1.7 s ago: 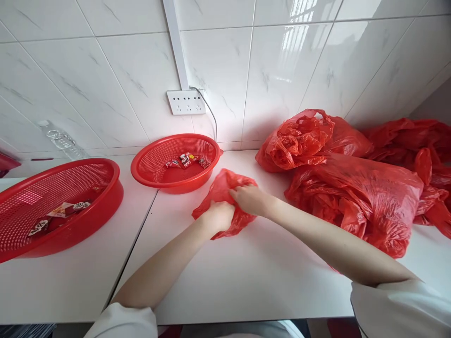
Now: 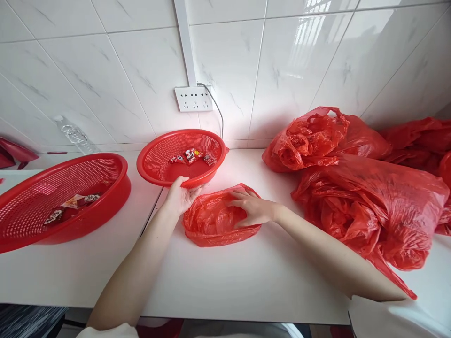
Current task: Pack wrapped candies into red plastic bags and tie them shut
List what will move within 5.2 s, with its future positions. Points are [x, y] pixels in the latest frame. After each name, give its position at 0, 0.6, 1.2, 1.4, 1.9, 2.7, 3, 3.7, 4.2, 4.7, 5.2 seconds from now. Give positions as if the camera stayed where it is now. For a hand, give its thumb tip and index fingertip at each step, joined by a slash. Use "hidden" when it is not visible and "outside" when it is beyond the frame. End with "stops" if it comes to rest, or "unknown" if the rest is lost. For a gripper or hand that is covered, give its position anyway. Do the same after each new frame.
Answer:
red plastic bag: [220, 216] [211, 217] stops
red plastic colander: [182, 159] [197, 144] [203, 140] [197, 140] [185, 141] [206, 137] [198, 138] [210, 141] [185, 128] stops
large red cartoon candy packet: [192, 154] [192, 154] [217, 171] [218, 173] [223, 193] [218, 205] stops
small white and red candy: hidden [200, 155] hidden hidden hidden [222, 180] [220, 180] [194, 213] stops
red candy with black and white lettering: [177, 160] [177, 160] [177, 160] [177, 160] [177, 160] [177, 160] [177, 160] [208, 189] [217, 179] [218, 177] [218, 183]
left hand: [191, 179]/[200, 178] [199, 197]/[204, 196] [203, 200]/[210, 194] [200, 198]/[209, 192] [194, 194]/[205, 189] [203, 199]/[210, 193] [199, 196]/[209, 190] [206, 201]/[213, 194] [194, 193]/[203, 184] stops
right hand: [237, 226]/[226, 204] [236, 157]/[232, 158] [220, 181]/[223, 177] [222, 182]/[221, 178] [228, 198]/[227, 197] [223, 181]/[220, 175] [222, 183]/[220, 177] [210, 197]/[205, 183] [218, 177]/[214, 177] [218, 179]/[214, 175] [216, 182]/[218, 190]

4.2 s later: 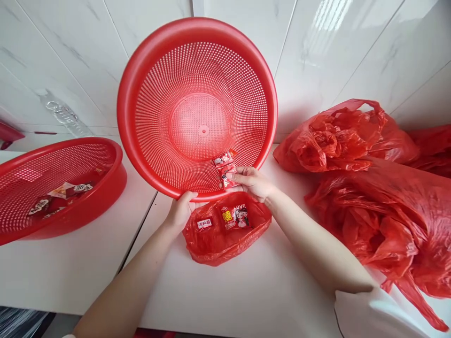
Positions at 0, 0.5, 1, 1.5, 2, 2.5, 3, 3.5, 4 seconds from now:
red plastic colander: [198, 110] [198, 109] [199, 114] [214, 116] [223, 128] [215, 122] [207, 120] [216, 119] [209, 114]
red candy with black and white lettering: [227, 177] [229, 175] [228, 181] [218, 221] stops
red and white picture candy: [223, 161] [223, 161] [223, 161] [229, 166] [228, 189] [234, 167] [235, 181] [230, 225] [230, 225]
small red and gold candy: [231, 153] [231, 153] [231, 153] [231, 153] hidden hidden hidden [231, 177] [229, 182]
left hand: [199, 192]/[209, 181] [198, 192]/[210, 182] [199, 192]/[211, 185] [205, 196]/[214, 187] [208, 198]/[217, 189] [205, 196]/[214, 185] [202, 194]/[212, 186] [206, 196]/[215, 188] [202, 195]/[213, 185]
right hand: [229, 176]/[223, 174] [229, 177]/[223, 172] [227, 182]/[228, 190] [231, 185]/[223, 182] [230, 194]/[225, 192] [235, 167]/[229, 170] [235, 183]/[232, 186] [234, 182]/[233, 174] [235, 184]/[225, 173]

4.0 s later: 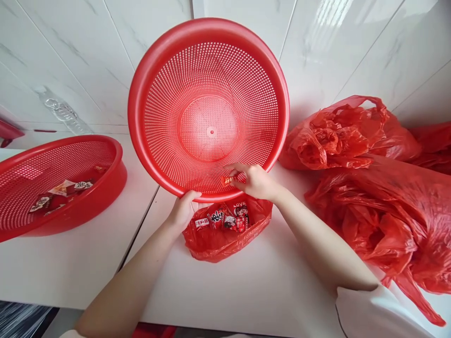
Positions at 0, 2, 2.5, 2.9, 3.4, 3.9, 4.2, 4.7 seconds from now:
red plastic bag: [227, 230] [227, 230] [227, 230] [227, 230] [228, 231] [244, 243] hidden hidden
red plastic colander: [209, 110] hidden [6, 236] outside stops
red plastic colander: [58, 185] hidden [201, 152] [202, 152] [203, 145] stops
right hand: [235, 182]/[225, 170] [204, 205]/[207, 182] [94, 240]/[112, 211] [139, 222]/[130, 208] [253, 199]/[251, 199] [304, 140]/[295, 143] [371, 86]/[352, 105] [275, 146]/[251, 147]

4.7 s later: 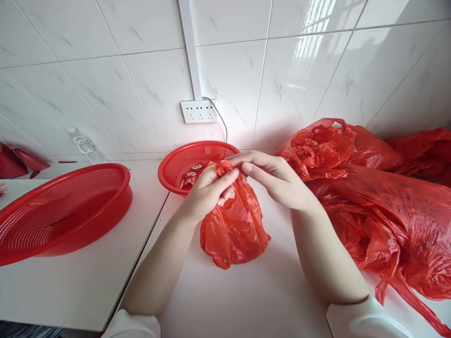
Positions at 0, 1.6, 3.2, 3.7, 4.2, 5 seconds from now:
red plastic bag: [234, 221] [236, 205] hidden hidden outside hidden
left hand: [240, 170]/[235, 186] [186, 166]/[181, 185] unknown
right hand: [243, 169]/[229, 170] [307, 141]/[293, 177] unknown

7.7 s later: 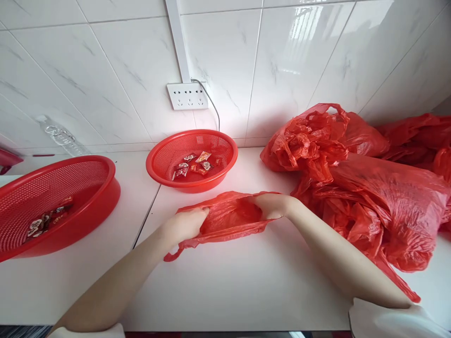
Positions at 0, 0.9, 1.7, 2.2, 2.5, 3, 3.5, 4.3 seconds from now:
red plastic bag: [227, 218] [223, 238] [219, 231] stops
red plastic colander: [192, 160] [192, 160] [191, 162] [186, 147] [201, 150] [211, 150] [201, 144] [205, 135]
pale orange candy packet: [203, 157] [203, 157] [203, 157] [203, 157] [219, 179] [221, 179] [224, 179] [231, 228]
dark red candy with white logo: [206, 165] [206, 165] [206, 165] [206, 165] [206, 165] [206, 165] [206, 165] [211, 189]
left hand: [205, 231]/[210, 226] [215, 218]/[226, 208] [189, 180]/[201, 186] [191, 200]/[198, 194] [198, 207]/[206, 201] [201, 208]/[209, 202] [197, 206]/[205, 199] [201, 210]/[207, 197]
right hand: [261, 217]/[252, 210] [237, 229]/[225, 209] [237, 194]/[229, 175] [233, 168]/[223, 169] [232, 177]/[221, 170] [226, 183]/[225, 179] [224, 176]/[220, 173] [215, 189]/[206, 187]

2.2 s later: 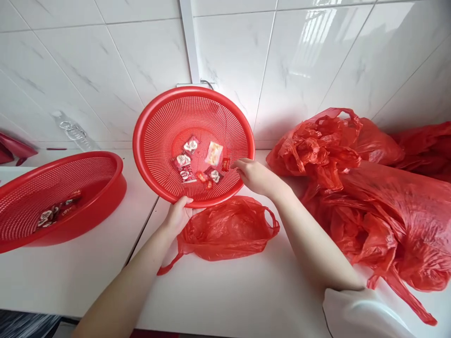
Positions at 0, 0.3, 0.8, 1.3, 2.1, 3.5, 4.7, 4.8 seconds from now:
red plastic colander: [194, 146] [209, 150] [219, 150] [209, 145] [214, 135] [203, 131] [215, 147] [213, 147]
pale orange candy packet: [214, 154] [225, 180] [228, 180] [231, 180] [234, 230] stops
dark red candy with white logo: [215, 176] [215, 176] [215, 176] [215, 176] [214, 189] [221, 221] stops
dark red candy with white logo: [186, 175] [186, 175] [186, 175] [186, 175] [186, 175] [186, 175] [218, 203] [217, 204]
dark red candy with white flower logo: hidden hidden hidden hidden hidden [219, 180] [218, 231] [218, 231]
left hand: [195, 199]/[203, 195] [202, 207]/[211, 202] [205, 209]/[213, 202] [201, 207]/[209, 200] [205, 210]/[211, 198] [196, 204]/[202, 193] [202, 208]/[211, 199] [200, 208]/[210, 199]
right hand: [239, 170]/[229, 170] [238, 179]/[227, 171] [231, 185]/[230, 181] [230, 178]/[226, 174] [220, 190]/[211, 187] [220, 184]/[213, 182] [224, 208]/[205, 204] [226, 208]/[208, 207]

